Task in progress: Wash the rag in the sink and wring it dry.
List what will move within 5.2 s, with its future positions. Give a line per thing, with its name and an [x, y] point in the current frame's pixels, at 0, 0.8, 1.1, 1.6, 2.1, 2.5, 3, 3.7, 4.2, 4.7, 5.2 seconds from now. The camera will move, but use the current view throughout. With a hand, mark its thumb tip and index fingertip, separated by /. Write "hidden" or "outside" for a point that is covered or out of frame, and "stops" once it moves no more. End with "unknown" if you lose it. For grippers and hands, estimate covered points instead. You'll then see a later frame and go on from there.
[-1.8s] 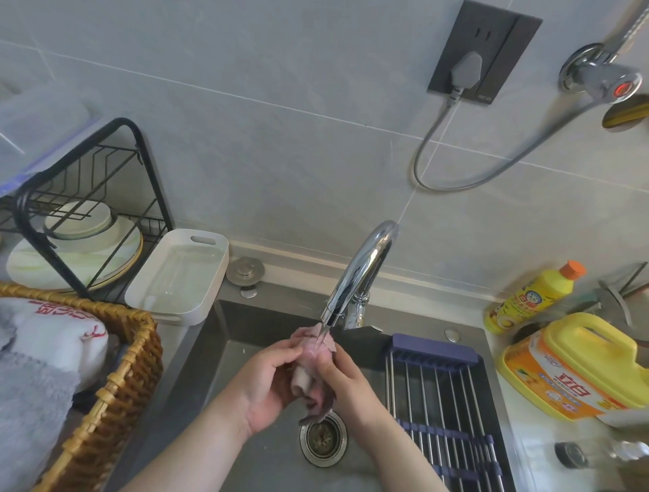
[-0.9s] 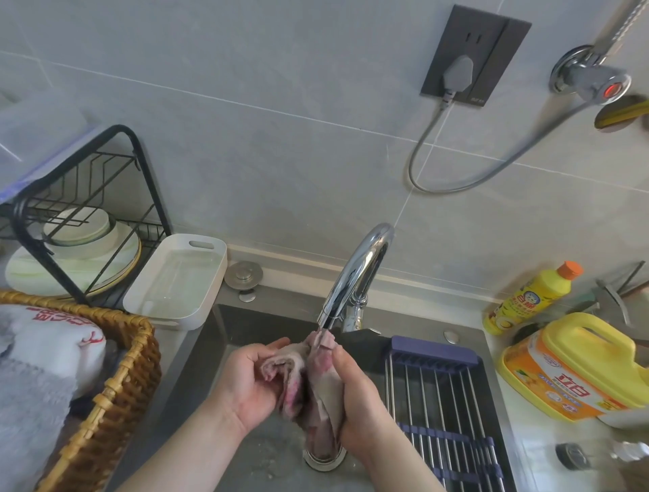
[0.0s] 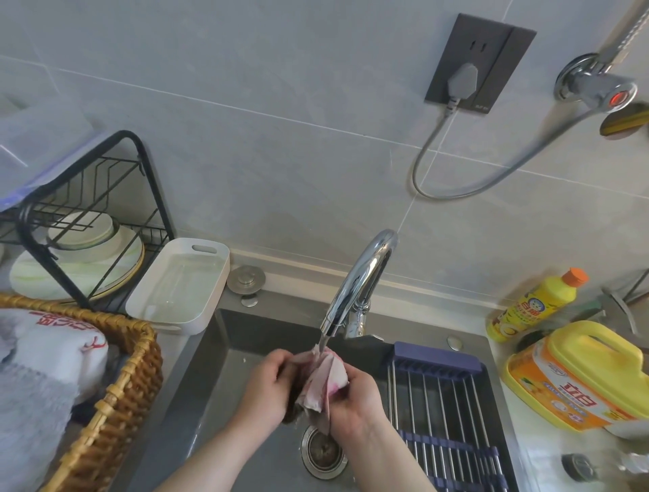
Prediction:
pink and white striped rag: [318, 383] [324, 406] [295, 416] [307, 405] [304, 416] [290, 454] [299, 445] outside [330, 449] [331, 412] [359, 412]
left hand: [295, 362]/[301, 373] [304, 346]/[337, 379] [297, 379]/[306, 400] [307, 375]/[310, 390] [300, 391]/[318, 397] [283, 408]/[322, 395] [250, 392]/[270, 394] [280, 337]/[296, 369] [242, 422]/[288, 424] [281, 352]/[320, 355] [320, 376]/[280, 293]
right hand: [316, 359]/[312, 350] [310, 398]/[311, 395] [348, 352]/[347, 338] [378, 340]/[375, 335] [339, 379]/[334, 377] [286, 445]/[305, 460] [392, 460]/[387, 461] [357, 468]/[342, 438] [361, 355]/[354, 343] [386, 330]/[378, 331] [424, 355]/[418, 349]

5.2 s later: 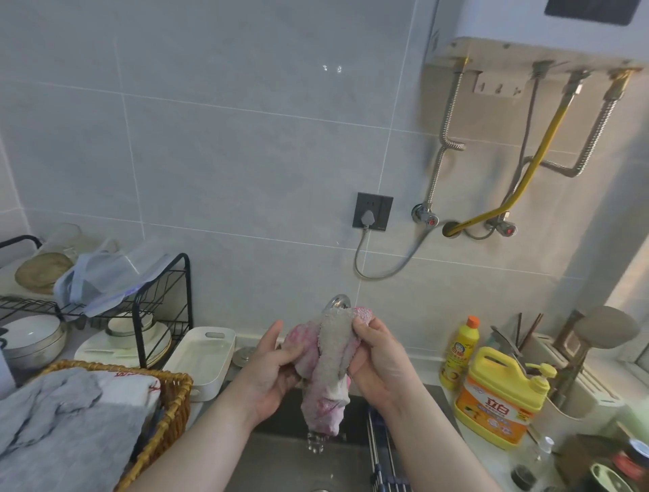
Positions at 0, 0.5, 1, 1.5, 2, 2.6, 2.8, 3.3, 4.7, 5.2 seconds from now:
pink and white striped rag: [327, 365] [331, 370] [330, 349] [326, 338] [326, 337] [338, 336] [336, 342] [354, 355] [333, 372] [332, 399]
left hand: [307, 349]/[283, 323] [302, 352]/[307, 336] [305, 308]/[309, 306] [302, 300]/[308, 295] [311, 295]/[315, 290] [334, 381]/[338, 337] [337, 372]/[341, 361] [334, 369]/[335, 343] [318, 392]/[320, 367] [311, 374]/[316, 365]
right hand: [347, 322]/[344, 318] [365, 333]/[366, 328] [366, 333]/[372, 327] [349, 350]/[348, 334] [339, 352]/[338, 347] [345, 308]/[337, 303] [345, 315]/[338, 305] [369, 323]/[348, 338] [354, 363]/[319, 388] unknown

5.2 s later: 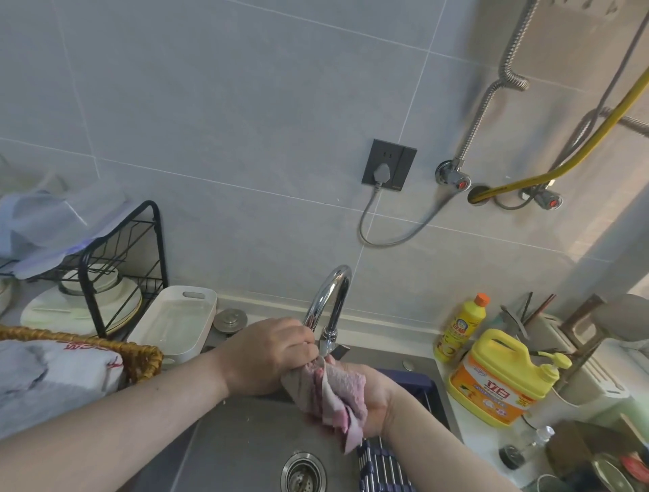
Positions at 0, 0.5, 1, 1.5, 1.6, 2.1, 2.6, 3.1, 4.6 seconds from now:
pink and white striped rag: [330, 396] [311, 374] [313, 363] [322, 375] [322, 386] [311, 379] [314, 359] [303, 358] [311, 342]
left hand: [305, 364]/[311, 354] [291, 382]/[293, 364] [307, 387]/[301, 371] [304, 383]/[305, 347] [290, 366]/[304, 351] [297, 380]/[290, 361] [290, 380]/[302, 371] [290, 388]/[300, 380] [270, 301]/[292, 320]

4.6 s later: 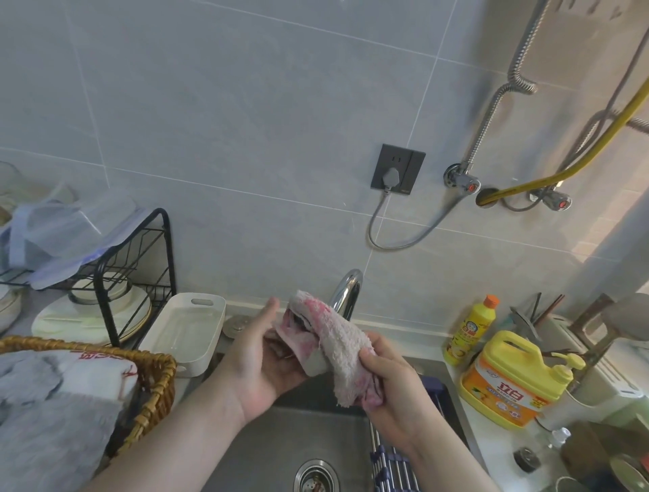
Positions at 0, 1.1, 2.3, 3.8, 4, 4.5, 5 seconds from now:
pink and white striped rag: [330, 347] [381, 463] outside outside outside outside [499, 488]
left hand: [288, 307]/[309, 325] [312, 353]/[337, 388] [424, 438]/[444, 477] [472, 105]/[495, 83] [389, 241]/[402, 244] [509, 374]/[503, 387] [436, 248]/[482, 248]
right hand: [356, 356]/[342, 340] [464, 435]/[393, 385] outside outside outside outside/[568, 324] outside/[609, 324]

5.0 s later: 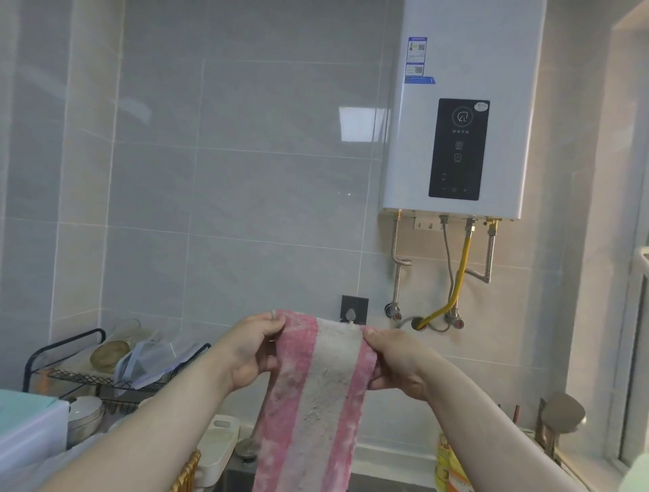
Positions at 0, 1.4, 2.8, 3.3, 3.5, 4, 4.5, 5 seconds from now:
pink and white striped rag: [314, 401] [333, 370] [334, 374] [336, 380] [331, 379] [340, 384] [353, 379] [358, 375]
left hand: [289, 323]/[298, 322] [337, 249]/[337, 249] [257, 285]/[269, 285] [269, 292]/[275, 277] [276, 295]/[271, 295] [310, 288]/[308, 287] [328, 276]/[356, 289] [334, 287]/[351, 286]
right hand: [364, 329]/[351, 347] [340, 408]/[316, 419] [434, 307]/[422, 309] [412, 310]/[409, 298] [430, 310]/[419, 314] [385, 302]/[388, 299] [355, 282]/[348, 285] [374, 278]/[369, 277]

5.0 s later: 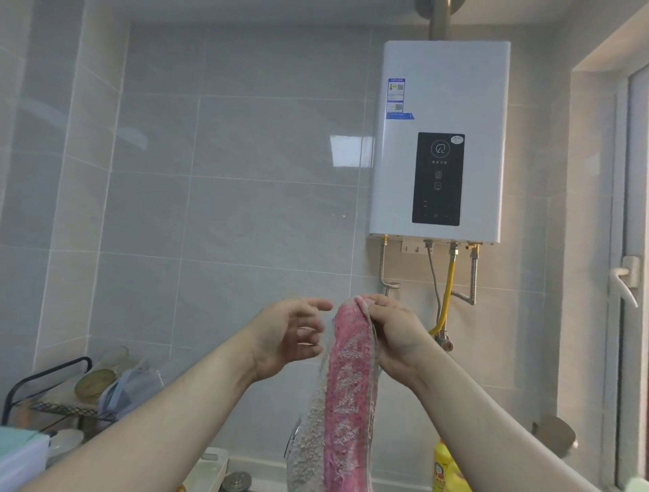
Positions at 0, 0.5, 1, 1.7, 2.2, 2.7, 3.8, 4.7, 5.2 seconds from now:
pink and white striped rag: [340, 401] [346, 394] [322, 388] [337, 403] [324, 401] [333, 392] outside outside outside
left hand: [316, 314]/[334, 312] [314, 321]/[312, 324] [321, 268]/[334, 272] [286, 354]/[291, 393] [302, 341]/[296, 320] [304, 341]/[301, 330] [343, 416]/[357, 432] outside outside
right hand: [355, 303]/[350, 303] [361, 303]/[354, 299] [349, 369]/[318, 372] [350, 335]/[334, 332] [347, 343]/[330, 334] [353, 338]/[368, 328] [421, 432]/[413, 436] outside outside

